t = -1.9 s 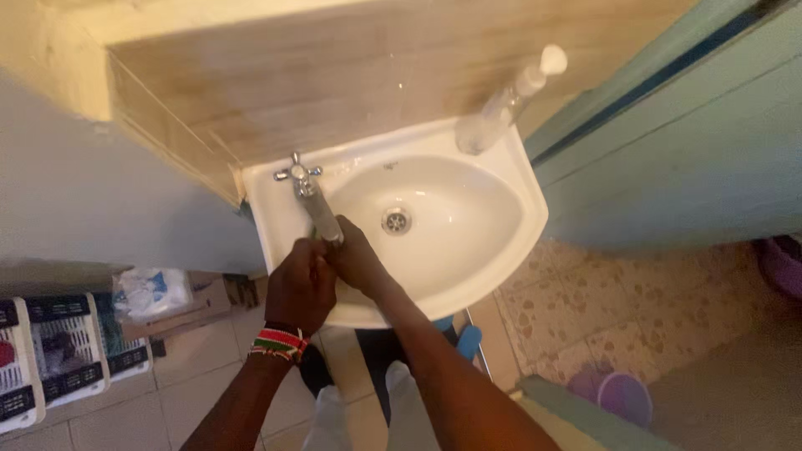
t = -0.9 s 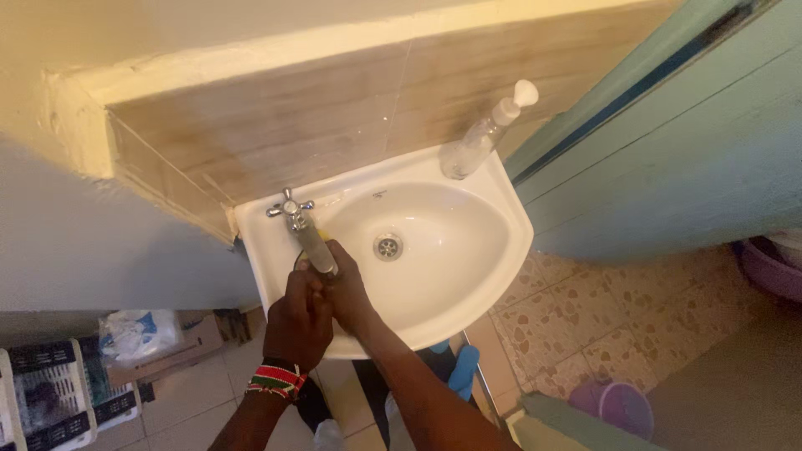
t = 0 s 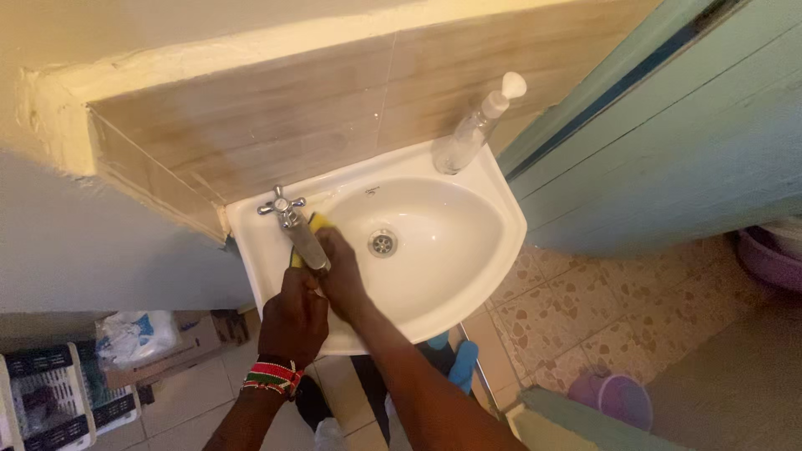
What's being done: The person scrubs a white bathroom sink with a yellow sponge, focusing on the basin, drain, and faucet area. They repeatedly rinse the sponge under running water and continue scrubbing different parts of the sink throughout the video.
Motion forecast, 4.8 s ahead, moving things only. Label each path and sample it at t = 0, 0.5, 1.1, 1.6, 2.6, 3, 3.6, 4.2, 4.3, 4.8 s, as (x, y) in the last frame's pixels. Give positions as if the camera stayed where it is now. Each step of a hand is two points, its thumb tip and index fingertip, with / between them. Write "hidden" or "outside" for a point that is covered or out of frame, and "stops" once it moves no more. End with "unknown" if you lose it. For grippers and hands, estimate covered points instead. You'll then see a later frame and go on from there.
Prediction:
yellow and green sponge: (312, 233) (311, 229) (312, 227) (319, 232) (300, 258) (294, 263) (295, 262) (298, 259) (309, 243) (309, 245)
right hand: (308, 252)/(311, 249) (307, 247)/(309, 244) (308, 252)/(313, 242) (314, 245)/(324, 238) (302, 272)/(308, 266) (297, 286)/(301, 277) (301, 282)/(304, 277) (305, 271)/(302, 265) (309, 255)/(312, 248) (305, 262)/(308, 254)

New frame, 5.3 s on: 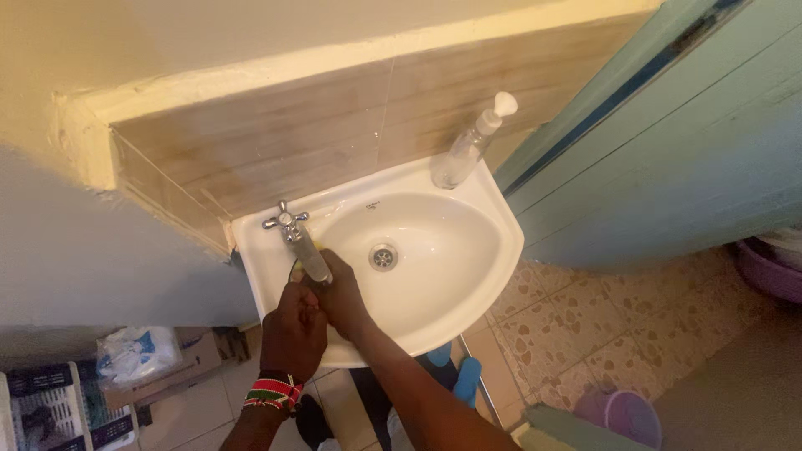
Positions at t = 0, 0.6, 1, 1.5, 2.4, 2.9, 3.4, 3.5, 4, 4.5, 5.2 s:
yellow and green sponge: (305, 259) (310, 248) (309, 252) (309, 250) (314, 242) (316, 240) (321, 232) (310, 246) (313, 244) (316, 239) (315, 246)
right hand: (303, 274)/(304, 266) (309, 261)/(313, 253) (299, 271)/(305, 265) (304, 265)/(308, 262) (305, 264)/(312, 254) (309, 252)/(316, 244) (300, 259)/(319, 241) (301, 270)/(311, 260) (307, 263)/(311, 263) (311, 258)/(319, 253) (305, 260)/(316, 254)

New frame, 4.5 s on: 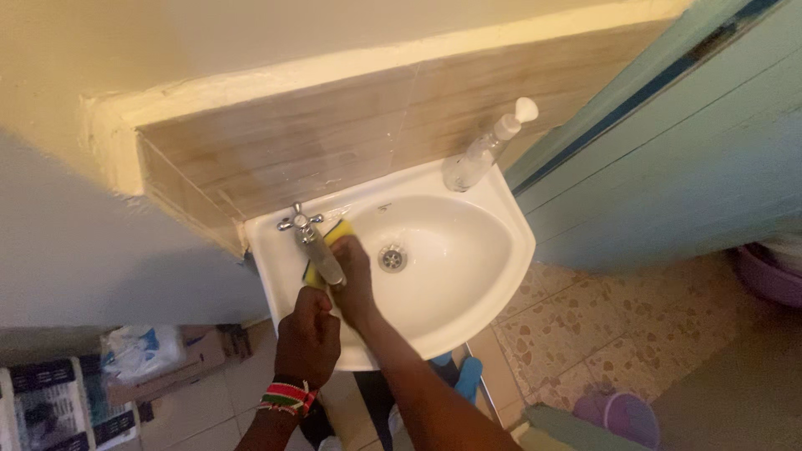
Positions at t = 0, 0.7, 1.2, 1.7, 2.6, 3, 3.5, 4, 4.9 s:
yellow and green sponge: (330, 244) (328, 251) (327, 249) (326, 252) (329, 247) (335, 239) (343, 228) (332, 237) (348, 215)
right hand: (324, 263)/(332, 258) (318, 265)/(329, 259) (318, 268)/(327, 258) (325, 268)/(328, 267) (316, 270)/(330, 261) (321, 263)/(336, 250) (325, 244)/(338, 239) (331, 250)/(335, 248) (332, 218)/(346, 208)

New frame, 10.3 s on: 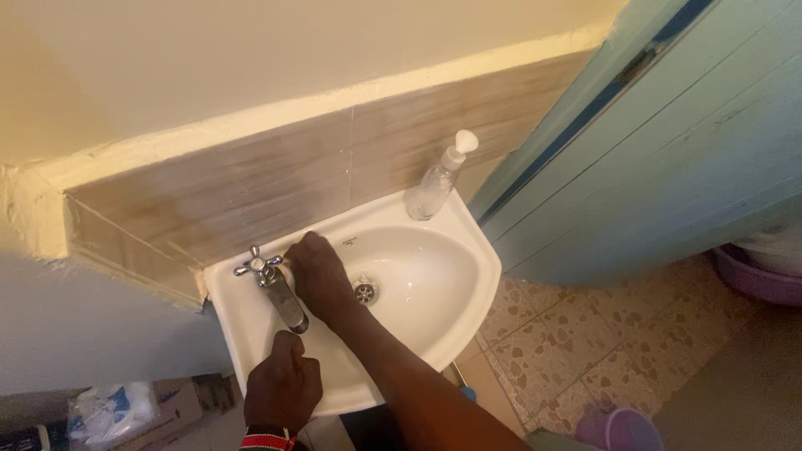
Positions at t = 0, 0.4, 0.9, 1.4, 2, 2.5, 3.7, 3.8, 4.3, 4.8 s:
right hand: (294, 263)/(293, 264) (293, 266)/(292, 264) (309, 273)/(303, 269) (307, 258)/(305, 255) (306, 269)/(300, 266) (297, 265)/(295, 263) (292, 274)/(287, 271) (306, 267)/(299, 263) (294, 266)/(292, 264) (298, 267)/(304, 247)

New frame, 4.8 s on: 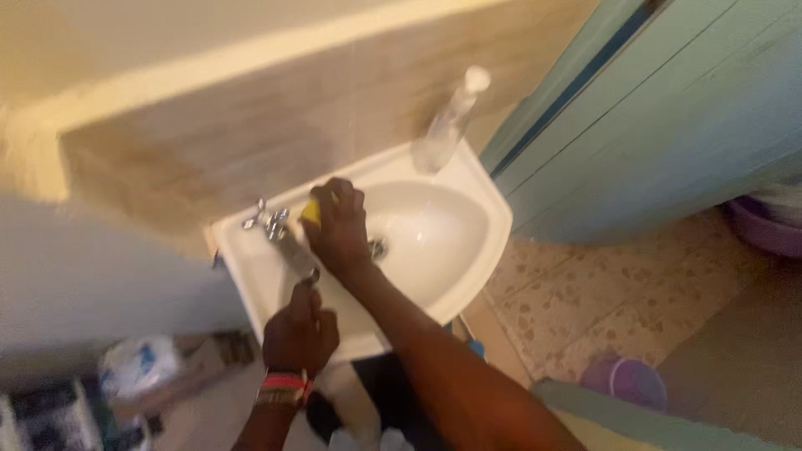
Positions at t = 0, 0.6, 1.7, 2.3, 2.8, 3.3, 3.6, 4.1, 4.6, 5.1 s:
yellow and green sponge: (313, 210) (306, 216) (332, 231) (331, 275) (329, 274) (315, 274) (312, 273) (392, 238) (391, 225) (400, 238)
right hand: (304, 215)/(310, 193) (295, 222)/(299, 201) (335, 221)/(330, 212) (325, 271)/(324, 259) (314, 278)/(309, 273) (309, 282)/(302, 277) (311, 285)/(302, 273) (392, 250)/(394, 242) (382, 245)/(378, 236) (381, 265)/(389, 253)

